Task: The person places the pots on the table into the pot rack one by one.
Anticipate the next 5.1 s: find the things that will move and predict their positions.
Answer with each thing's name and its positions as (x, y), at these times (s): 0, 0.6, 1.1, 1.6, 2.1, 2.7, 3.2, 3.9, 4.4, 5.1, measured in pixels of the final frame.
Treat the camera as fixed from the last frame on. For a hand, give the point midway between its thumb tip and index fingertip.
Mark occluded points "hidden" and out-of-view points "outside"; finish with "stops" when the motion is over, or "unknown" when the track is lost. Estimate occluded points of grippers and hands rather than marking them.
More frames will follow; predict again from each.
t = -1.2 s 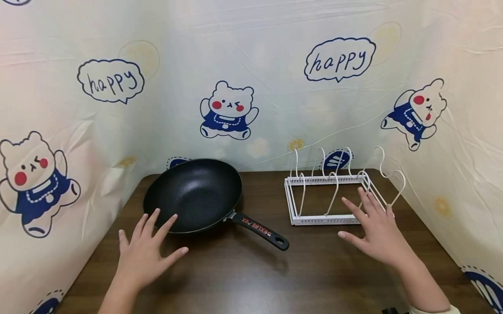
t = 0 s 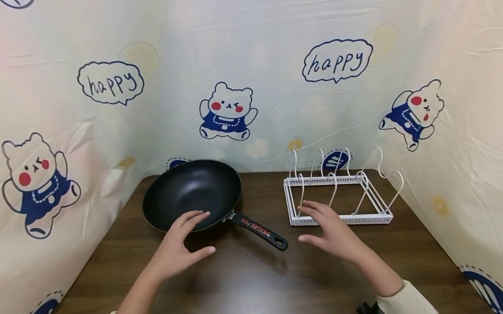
black wok with handle: (194, 197) (194, 197) (194, 197) (195, 197) (195, 197) (196, 195) (193, 190) (213, 170) (229, 167) (232, 164)
left hand: (204, 232) (216, 240) (230, 240) (234, 221) (234, 224) (240, 229) (240, 235) (247, 238) (249, 237) (258, 230)
right hand: (292, 224) (278, 228) (271, 232) (265, 237) (264, 241) (265, 250) (260, 260) (256, 275) (259, 277) (267, 272)

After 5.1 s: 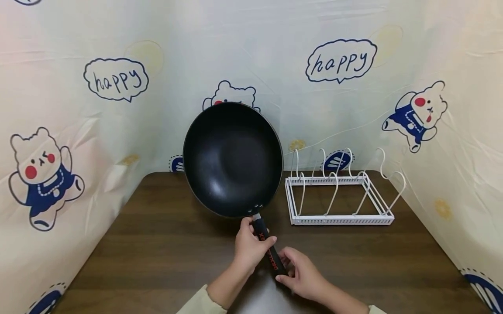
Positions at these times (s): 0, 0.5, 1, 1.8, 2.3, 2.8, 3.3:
black wok with handle: (234, 162) (242, 160) (254, 152) (263, 149) (282, 135) (295, 122) (302, 132)
left hand: (259, 229) (262, 228) (265, 226) (273, 229) (287, 222) (306, 211) (314, 216)
right hand: (267, 270) (266, 272) (263, 271) (272, 272) (283, 266) (302, 254) (307, 258)

